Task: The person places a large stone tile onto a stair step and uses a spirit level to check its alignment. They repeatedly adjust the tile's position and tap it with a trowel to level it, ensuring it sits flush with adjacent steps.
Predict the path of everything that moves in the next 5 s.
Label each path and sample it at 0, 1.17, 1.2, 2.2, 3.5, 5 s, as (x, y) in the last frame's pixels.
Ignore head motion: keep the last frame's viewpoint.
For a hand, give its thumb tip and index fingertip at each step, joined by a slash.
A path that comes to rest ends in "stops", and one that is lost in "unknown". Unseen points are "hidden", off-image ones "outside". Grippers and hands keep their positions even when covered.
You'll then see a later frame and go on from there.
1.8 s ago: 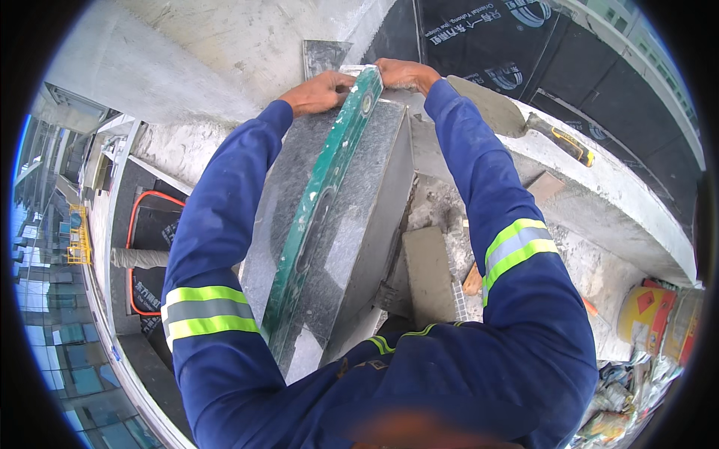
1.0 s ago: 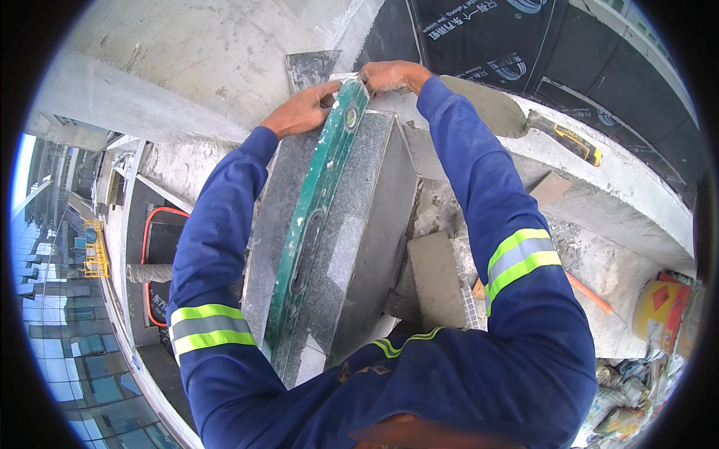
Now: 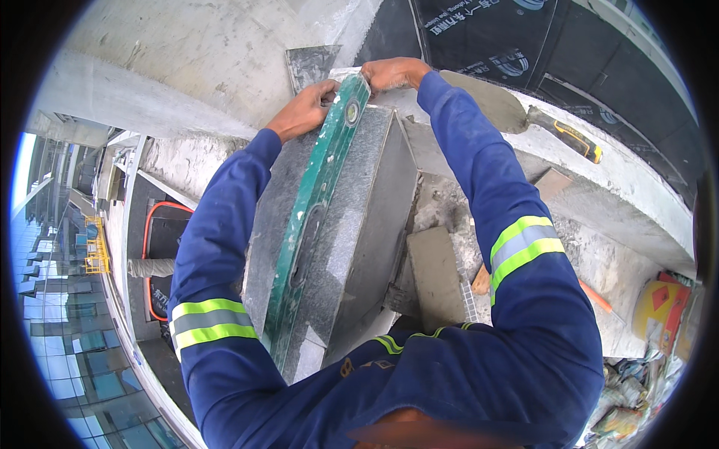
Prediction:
left hand: (342, 112)/(346, 93) (337, 103)/(346, 89) (338, 101)/(347, 88) (313, 91)/(315, 82) (377, 388)/(377, 387) (376, 382)/(391, 385)
right hand: (368, 101)/(357, 97) (369, 96)/(358, 95) (369, 93)/(358, 93) (376, 70)/(372, 67) (430, 209)/(434, 205) (339, 379)/(320, 352)

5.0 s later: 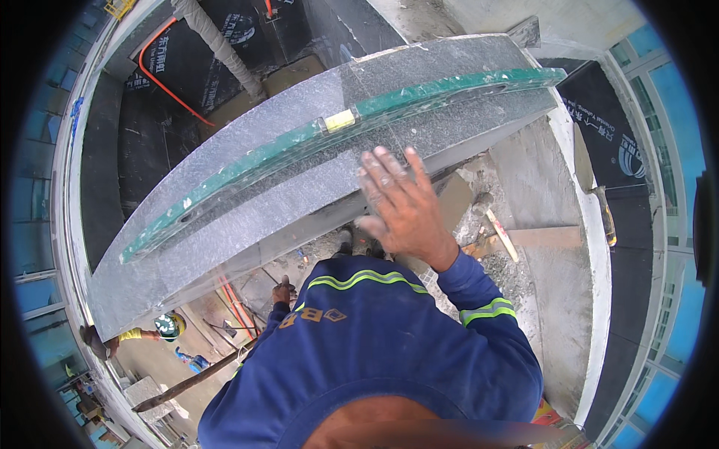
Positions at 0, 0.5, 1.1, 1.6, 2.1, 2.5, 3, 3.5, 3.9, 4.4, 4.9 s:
green spirit level: (339, 122) (339, 122) (339, 122) (339, 122) (344, 124) (488, 85) (506, 102) (490, 96) (486, 90) stops
left hand: (285, 272)/(293, 286) (283, 274)/(294, 288) (289, 269)/(302, 280) (293, 271)/(301, 277) (290, 271)/(292, 277) (304, 269)/(305, 275) (304, 262)/(305, 268) (290, 273)/(292, 278) (266, 284)/(267, 289) (263, 296)/(263, 300) (266, 306)/(266, 309)
right hand: (367, 211)/(372, 171) (363, 231)/(362, 187) (324, 103)/(362, 94) (357, 50)/(376, 47) (388, 132)/(385, 100) (515, 121)/(532, 100) (519, 136)/(539, 133) (504, 131)/(525, 127) (464, 173)/(480, 158) (421, 204)/(431, 209) (432, 198)/(441, 207)

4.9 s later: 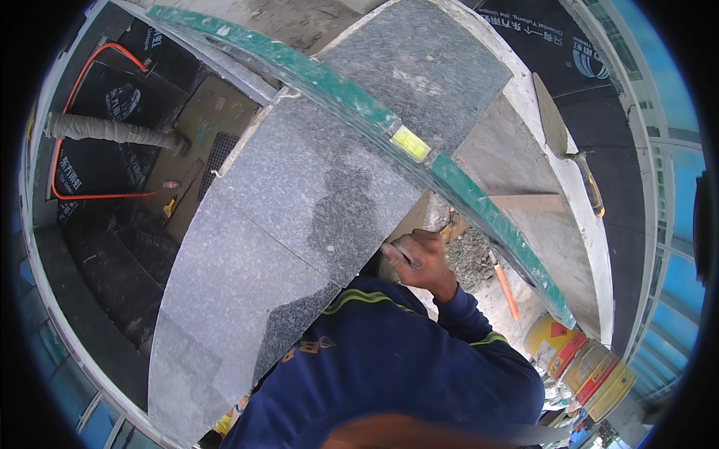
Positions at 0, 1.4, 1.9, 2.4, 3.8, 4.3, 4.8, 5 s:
left hand: (286, 356)/(287, 356) (218, 159)/(228, 143) (245, 144)/(236, 137) (237, 141)/(234, 148) (233, 168)/(230, 146) stops
right hand: (385, 251)/(398, 255) (393, 218)/(396, 231) (379, 251)/(396, 246) (328, 195)/(344, 200) (468, 332)/(471, 316) (537, 65)/(532, 73) (479, 41)/(481, 52) (479, 36)/(487, 56)

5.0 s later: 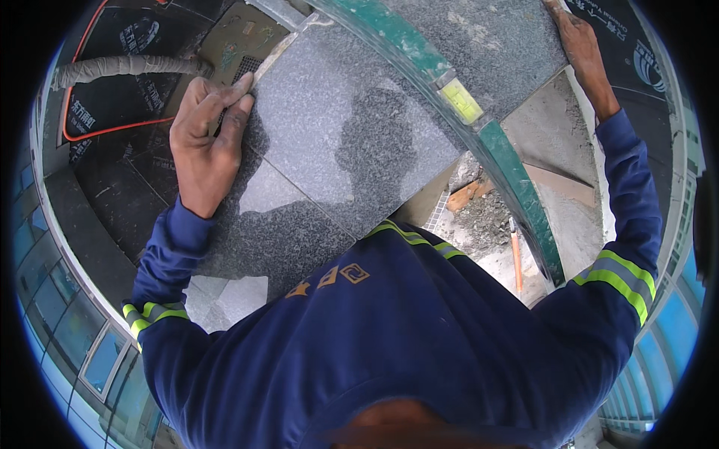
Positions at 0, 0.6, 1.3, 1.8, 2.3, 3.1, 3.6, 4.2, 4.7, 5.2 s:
large grey stone tile: (410, 84) (425, 77) (441, 58) (437, 50) (411, 57) (414, 73) (397, 65) (403, 59) (398, 60) (427, 66)
left hand: (245, 104)/(248, 79) (252, 98)/(255, 70) (334, 287)/(361, 221) (334, 289)/(362, 229) (296, 187)/(289, 134) (285, 153)/(259, 88) (281, 155)/(255, 88) (278, 156)/(256, 88) (279, 153)/(256, 85) (251, 114)/(259, 82)
right hand: (547, 1)/(551, 23) (549, 2)/(558, 12) outside/(556, 10) outside/(557, 18) outside/(550, 31) (553, 8)/(552, 15) (534, 1)/(538, 5) outside/(540, 15) (533, 9)/(533, 7) outside/(564, 29)

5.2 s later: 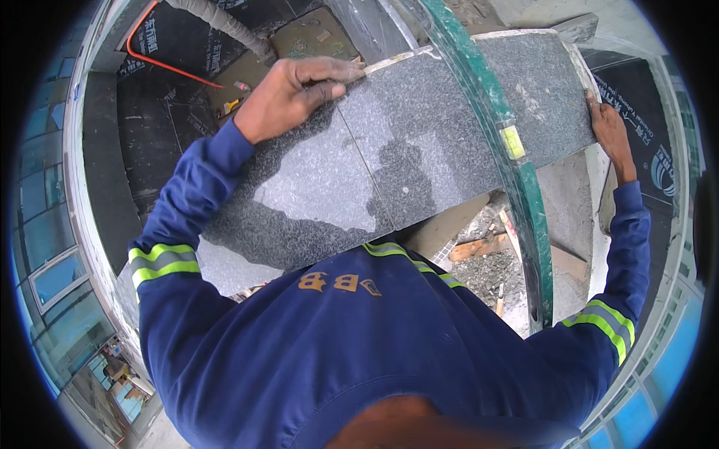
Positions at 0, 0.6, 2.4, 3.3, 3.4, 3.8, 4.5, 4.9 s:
large grey stone tile: (477, 121) (458, 121) (454, 117) (493, 110) stops
left hand: (344, 96)/(360, 76) (342, 85)/(347, 77) (338, 85)/(341, 80) (328, 91)/(330, 85) stops
right hand: (584, 89)/(593, 118) (579, 94)/(587, 103) (580, 95)/(587, 117) (580, 102)/(573, 83) (573, 105)/(565, 81) (576, 102)/(562, 80) (578, 97)/(567, 73) (574, 91)/(567, 73)

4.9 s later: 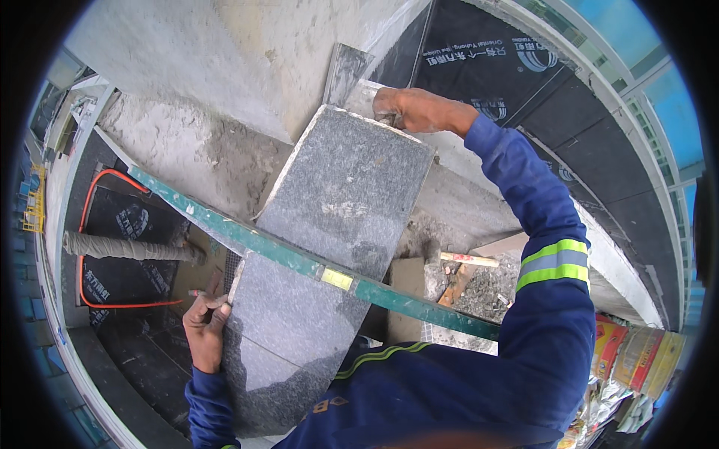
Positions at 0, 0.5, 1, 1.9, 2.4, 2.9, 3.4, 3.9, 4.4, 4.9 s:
left hand: (229, 308)/(228, 305) (228, 306)/(228, 305) (226, 306)/(226, 305) (223, 306)/(223, 304) (214, 299)/(218, 295) (202, 292)/(205, 287) (198, 282)/(201, 283) (203, 285)/(207, 284) (221, 302)/(224, 297) (225, 302)/(227, 299)
right hand: (396, 121)/(378, 112) (391, 125)/(380, 117) (393, 121)/(384, 115) (381, 122)/(373, 112) (398, 78)/(396, 77) unknown

